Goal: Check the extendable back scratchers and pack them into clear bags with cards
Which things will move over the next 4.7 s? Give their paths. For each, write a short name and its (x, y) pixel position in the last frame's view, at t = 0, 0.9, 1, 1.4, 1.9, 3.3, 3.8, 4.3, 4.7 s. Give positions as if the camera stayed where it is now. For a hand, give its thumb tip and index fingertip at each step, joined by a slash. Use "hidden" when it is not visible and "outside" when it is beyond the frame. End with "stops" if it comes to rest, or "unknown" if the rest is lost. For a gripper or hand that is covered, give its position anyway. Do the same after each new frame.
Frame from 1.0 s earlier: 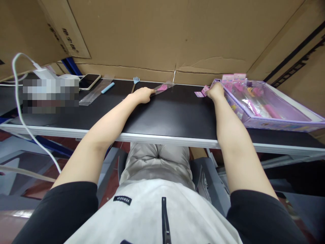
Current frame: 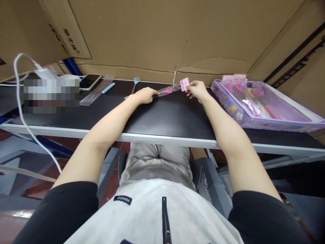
pink back scratcher in clear bag: (157, 94) (157, 94) (157, 94) (150, 94) (149, 97) (146, 98) stops
small pink card: (185, 84) (179, 88) (180, 88) (182, 88) (181, 87) (180, 89) (177, 86) stops
left hand: (150, 98)/(158, 96) (152, 98)/(155, 97) (153, 98)/(158, 96) (168, 92)/(171, 91) (173, 96)/(177, 91) (170, 99)/(178, 96) (170, 92)/(174, 89) (175, 85)/(173, 87) (172, 84)/(171, 86)
right hand: (184, 88)/(187, 86) (179, 91)/(182, 88) (181, 90)/(183, 87) (182, 89)/(185, 85) (182, 89)/(184, 86) (182, 90)/(183, 89) (179, 85)/(182, 86) (177, 83)/(182, 86) (176, 86)/(180, 86)

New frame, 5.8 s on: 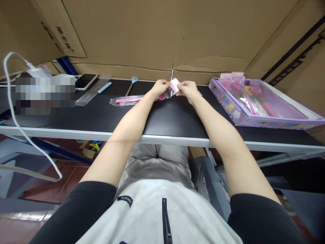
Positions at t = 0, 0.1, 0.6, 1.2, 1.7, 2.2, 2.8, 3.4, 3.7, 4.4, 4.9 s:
right hand: (175, 85)/(177, 86) (176, 84)/(177, 86) (174, 85)/(177, 84) (171, 87)/(171, 80) (172, 86)/(176, 88) (173, 82)/(179, 86) (171, 81)/(178, 86) (173, 88)/(178, 87) (172, 89)/(178, 88) (171, 85)/(179, 87) (170, 90)/(178, 88)

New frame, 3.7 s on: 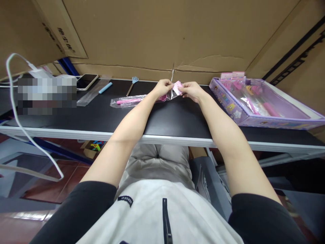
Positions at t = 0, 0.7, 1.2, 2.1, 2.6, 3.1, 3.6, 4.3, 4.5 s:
left hand: (173, 87)/(172, 87) (175, 85)/(171, 88) (173, 84)/(171, 87) (175, 101)/(175, 91) stops
right hand: (172, 89)/(179, 88) (172, 85)/(179, 88) (170, 90)/(179, 88) (178, 90)/(182, 87) (177, 90)/(182, 88) (175, 89)/(181, 88) (176, 90)/(178, 89) (179, 91)/(179, 89) (179, 91)/(179, 89)

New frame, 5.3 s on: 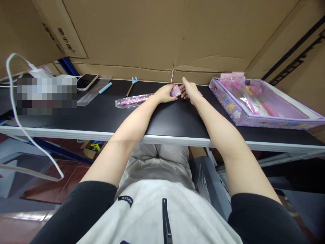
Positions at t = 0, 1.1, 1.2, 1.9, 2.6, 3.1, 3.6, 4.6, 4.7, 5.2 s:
pink back scratcher in clear bag: (146, 98) (146, 98) (146, 98) (168, 94) (162, 98) (164, 96) (162, 94) (165, 89) stops
small pink card: (176, 91) (176, 91) (175, 91) (189, 87) (169, 82) (159, 81) (151, 80) (144, 81) stops
left hand: (175, 100)/(176, 89) (175, 100)/(176, 90) (175, 99)/(176, 89) (172, 94)/(171, 92) (167, 94)/(166, 90) unknown
right hand: (175, 77)/(177, 87) (174, 92)/(179, 90) (173, 94)/(179, 91) (186, 88)/(189, 85) (176, 92)/(177, 87) (167, 97)/(165, 96) (165, 102)/(164, 98) (179, 97)/(180, 94) (179, 97)/(179, 93) (175, 97)/(177, 92)

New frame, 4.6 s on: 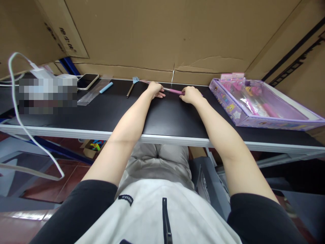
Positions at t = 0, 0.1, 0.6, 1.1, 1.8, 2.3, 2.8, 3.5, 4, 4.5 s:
pink back scratcher in clear bag: (165, 89) (165, 89) (165, 89) (166, 89) (170, 85) (210, 62) (240, 93) (243, 94) hidden hidden
small pink card: (145, 81) (145, 81) (144, 81) hidden hidden (185, 60) (224, 78) (229, 80) hidden hidden
left hand: (163, 89)/(165, 85) (163, 90)/(165, 86) (162, 90)/(163, 86) (161, 88)/(162, 85) (163, 83)/(163, 79) (163, 86)/(166, 84) (164, 88)/(167, 87) (165, 88)/(168, 88) (166, 90)/(168, 88) (166, 90)/(169, 91)
right hand: (180, 97)/(180, 94) (179, 97)/(179, 94) (176, 97)/(177, 92) (176, 98)/(174, 88) (179, 92)/(173, 86) (230, 72)/(219, 62) (246, 100)/(242, 94) (245, 105)/(239, 104) unknown

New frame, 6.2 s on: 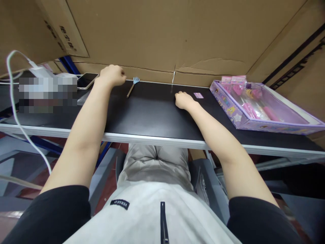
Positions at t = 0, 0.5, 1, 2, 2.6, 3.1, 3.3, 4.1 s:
light blue handle grip: (108, 86) (110, 86) (121, 86) (126, 85) (126, 85) (126, 85) (126, 85) (138, 91)
blue-claw metal back scratcher: (133, 87) (133, 87) (133, 87) (133, 87) (141, 89) (154, 92) (155, 91) (167, 91)
left hand: (125, 77)/(123, 77) (117, 89)/(109, 85) (124, 91)/(123, 89) (127, 92)/(127, 85) (127, 93)/(127, 84) (127, 93)/(127, 85) (127, 93)/(127, 85) (139, 92)/(141, 89)
right hand: (178, 99)/(177, 98) (178, 100)/(176, 98) (178, 100)/(176, 98) (136, 92)/(130, 93) (140, 93)/(136, 94) (145, 92)/(143, 92) (151, 91)/(151, 91) (170, 93)/(168, 94)

